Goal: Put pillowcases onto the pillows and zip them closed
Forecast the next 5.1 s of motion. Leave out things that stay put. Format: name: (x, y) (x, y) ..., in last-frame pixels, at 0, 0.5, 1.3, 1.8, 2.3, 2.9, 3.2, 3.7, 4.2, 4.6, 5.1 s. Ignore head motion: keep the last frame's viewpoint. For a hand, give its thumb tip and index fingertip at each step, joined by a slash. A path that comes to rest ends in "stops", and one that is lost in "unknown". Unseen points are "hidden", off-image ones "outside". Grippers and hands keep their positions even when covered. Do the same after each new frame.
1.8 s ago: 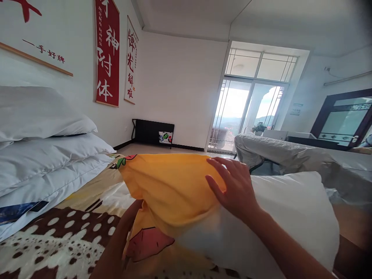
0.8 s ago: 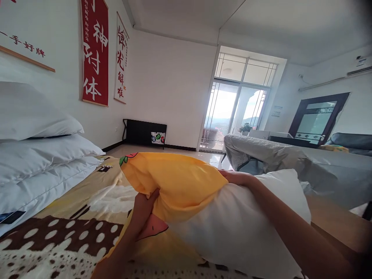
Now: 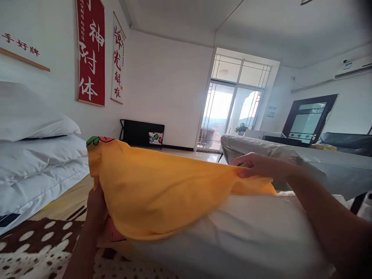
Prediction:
white pillow: (238, 236) (228, 233) (192, 220) (201, 214) (200, 197) (193, 187) (190, 193) (192, 202) (191, 211) (190, 228) (189, 227)
yellow rabbit-print pillowcase: (163, 190) (154, 185) (132, 216) (122, 215) (118, 210) (124, 210) (121, 212) (117, 214) (103, 218) (92, 232) (96, 226)
right hand: (235, 173)/(237, 174) (232, 200)/(229, 192) (198, 181)/(198, 179) (198, 244)/(180, 231) (174, 201)/(163, 197) (169, 194)/(160, 197) (164, 207)/(165, 209) (173, 225)/(175, 227) (162, 243)/(161, 239) (169, 260)/(161, 253) (181, 193)/(185, 197)

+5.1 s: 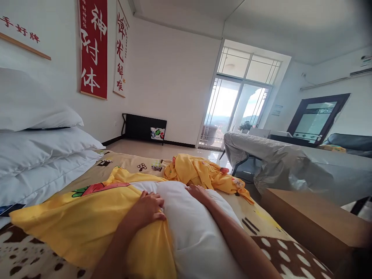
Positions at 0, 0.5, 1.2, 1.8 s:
white pillow: (195, 225) (196, 218) (209, 219) (211, 220)
yellow rabbit-print pillowcase: (102, 221) (100, 199) (122, 182) (121, 186)
left hand: (166, 218)/(163, 214) (137, 183)/(145, 170) (182, 175)/(186, 178) (151, 212)/(159, 209)
right hand: (186, 190)/(189, 194) (214, 177)/(218, 189) (186, 242)/(184, 232) (244, 218)/(251, 191)

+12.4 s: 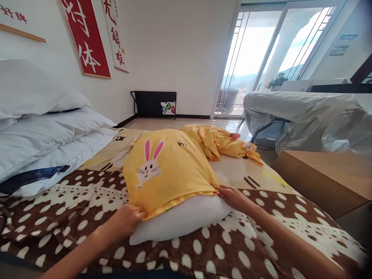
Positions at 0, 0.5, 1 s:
white pillow: (180, 213) (198, 230) (198, 230)
yellow rabbit-print pillowcase: (169, 170) (170, 190) (168, 146)
left hand: (132, 212)/(135, 219) (123, 248)/(131, 257) (126, 124)/(113, 132)
right hand: (224, 188)/(211, 183) (246, 203)/(245, 209) (236, 122)/(245, 124)

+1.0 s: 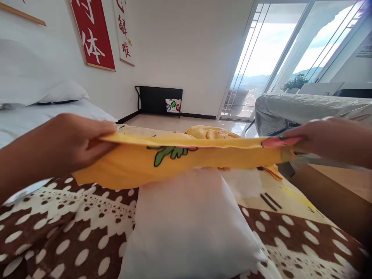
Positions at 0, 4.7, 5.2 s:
white pillow: (186, 221) (181, 183) (203, 201)
yellow rabbit-print pillowcase: (174, 155) (157, 152) hidden
left hand: (119, 126)/(103, 135) (179, 146)/(180, 150) unknown
right hand: (264, 128)/(274, 132) (189, 165)/(187, 162) (229, 188)/(211, 174)

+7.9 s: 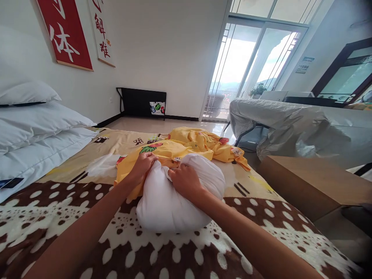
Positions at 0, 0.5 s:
white pillow: (177, 194) (188, 187)
left hand: (160, 157)/(155, 161) (164, 191)/(168, 190)
right hand: (175, 173)/(174, 177) (184, 158)/(193, 161)

